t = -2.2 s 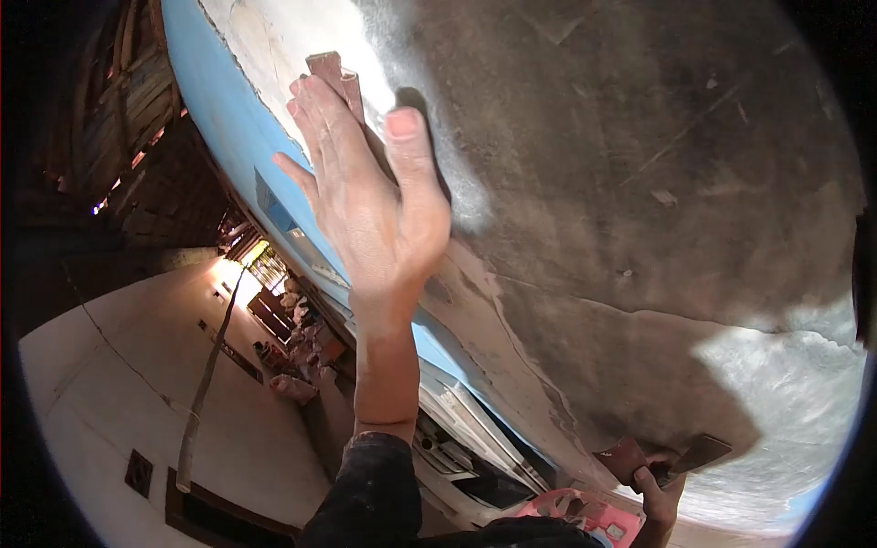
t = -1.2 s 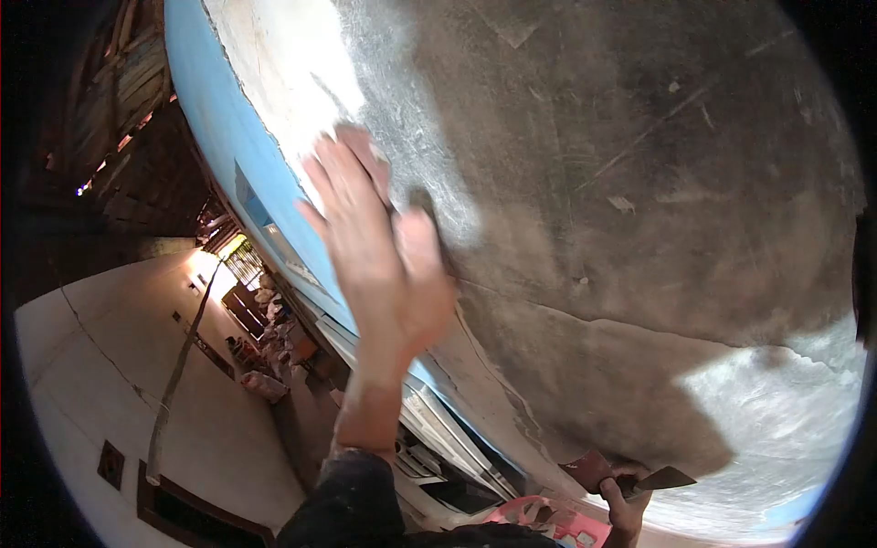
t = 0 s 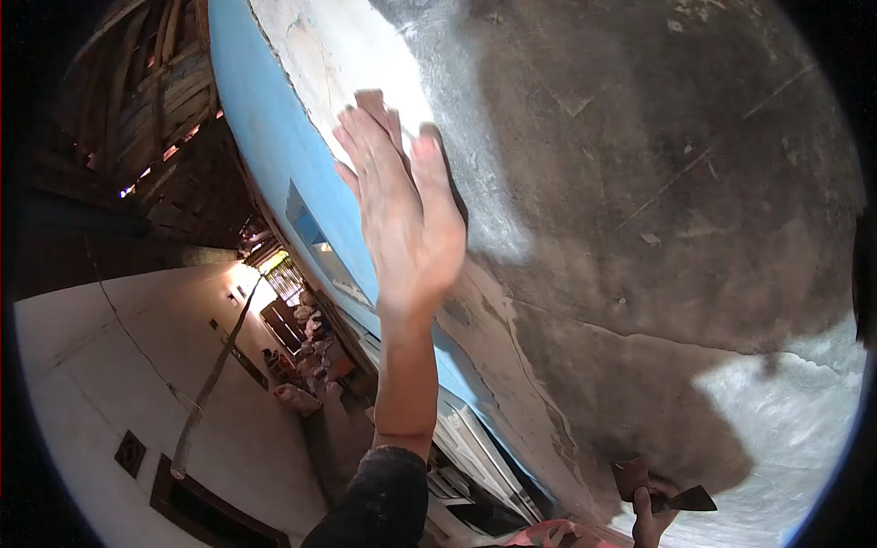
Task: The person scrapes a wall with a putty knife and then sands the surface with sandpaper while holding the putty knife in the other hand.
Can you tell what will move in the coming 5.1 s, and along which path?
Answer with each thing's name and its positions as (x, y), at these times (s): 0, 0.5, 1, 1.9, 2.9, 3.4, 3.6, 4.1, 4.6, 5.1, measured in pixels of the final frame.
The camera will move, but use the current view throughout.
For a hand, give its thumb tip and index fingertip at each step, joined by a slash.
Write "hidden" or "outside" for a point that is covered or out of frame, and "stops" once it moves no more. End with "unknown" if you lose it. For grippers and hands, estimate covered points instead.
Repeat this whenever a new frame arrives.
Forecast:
curled brown sandpaper: (381, 118) (420, 183) (445, 216) (405, 142) (405, 121) (455, 206) (382, 116) (467, 241) (448, 225) (401, 182)
left hand: (457, 170)/(370, 132) (476, 227)/(391, 174) (506, 251)/(413, 191) (478, 193)/(382, 137) (479, 189)/(386, 125) (503, 232)/(408, 170) (454, 156)/(365, 121) (512, 268)/(435, 210) (511, 277)/(427, 216) (454, 227)/(390, 183)

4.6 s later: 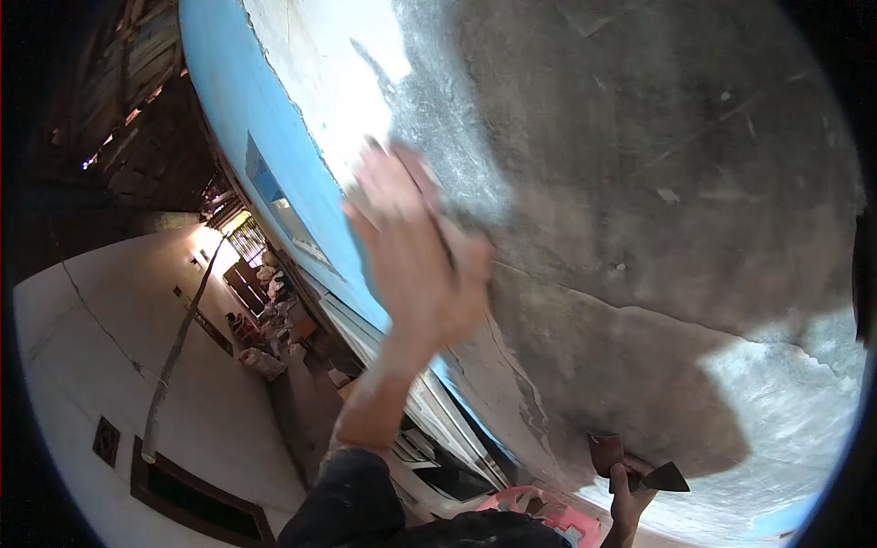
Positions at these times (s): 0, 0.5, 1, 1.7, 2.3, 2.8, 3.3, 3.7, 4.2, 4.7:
curled brown sandpaper: (412, 171) (361, 123) (447, 222) (428, 319) (478, 386) (560, 430) (674, 459) (675, 469) stops
red-brown sandpaper with pale printed backing: (606, 453) (608, 454) (611, 452) (602, 452) (455, 397) (490, 406) (384, 96) (392, 114) (380, 67) (383, 86)
metal putty knives: (659, 479) (662, 481) (662, 483) (668, 461) (533, 388) (600, 431) (711, 470) (716, 481) stops
left hand: (484, 233)/(389, 160) (420, 173)/(348, 125) (501, 274)/(406, 193) (421, 335)/(419, 309) (446, 404)/(474, 392) (477, 405)/(496, 392) (426, 139)/(361, 81) (451, 164)/(362, 96) (476, 160)/(370, 76) (466, 159)/(370, 84)
right hand: (615, 468)/(624, 461) (617, 469)/(624, 462) (619, 466)/(626, 458) (608, 465)/(617, 457) (490, 416)/(501, 408) (541, 452)/(549, 444) (660, 477)/(675, 463) (665, 488)/(686, 467) (660, 487)/(682, 464) (667, 488)/(677, 472)

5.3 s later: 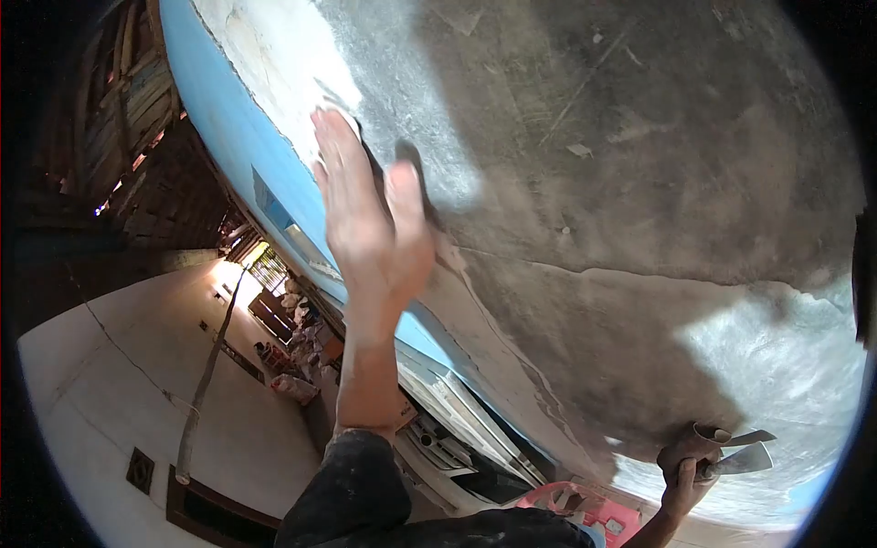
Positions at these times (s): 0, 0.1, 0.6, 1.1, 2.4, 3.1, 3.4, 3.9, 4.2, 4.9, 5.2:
curled brown sandpaper: (692, 447) (693, 447) (693, 452) (694, 451) (704, 437) (712, 436) (717, 440) (714, 443) (714, 445) stops
red-brown sandpaper with pale printed backing: (344, 121) (331, 106) (371, 155) (321, 103) (353, 153) (296, 130) (279, 116) (316, 110) (318, 107) (319, 140) (334, 148)
metal putty knives: (737, 456) (739, 456) (734, 461) (740, 459) (748, 444) (758, 446) (761, 454) (757, 460) (757, 460) (757, 463) (760, 466)
left hand: (411, 168)/(334, 119) (404, 157)/(326, 113) (447, 205)/(358, 142) (409, 149)/(318, 106) (458, 198)/(331, 139) (401, 146)/(279, 126) (393, 129)/(272, 115) (436, 131)/(306, 96) (375, 119)/(337, 96) (350, 128)/(295, 125) (384, 166)/(350, 154)
right hand: (689, 464)/(699, 446) (689, 464)/(700, 445) (685, 471)/(701, 446) (689, 467)/(692, 455) (698, 454)/(710, 449) (708, 454)/(711, 457) (711, 457)/(714, 458) (711, 462)/(711, 463) (710, 462)/(712, 454) (710, 463)/(713, 454) (715, 465)/(719, 450)

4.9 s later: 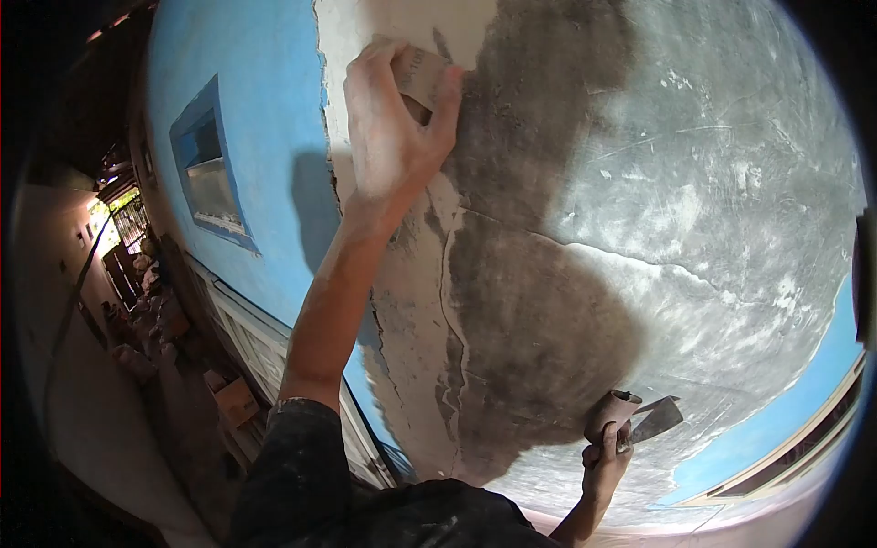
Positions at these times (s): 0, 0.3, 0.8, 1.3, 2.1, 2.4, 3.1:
red-brown sandpaper with pale printed backing: (423, 77) (418, 90) (422, 75) (434, 55) (428, 58) (425, 59) hidden
left hand: (454, 85)/(416, 53) (449, 126)/(433, 102) (450, 101)/(419, 41) (450, 92)/(424, 26) (513, 158)/(428, 63) (503, 118)/(415, 37) (495, 127)/(409, 43)

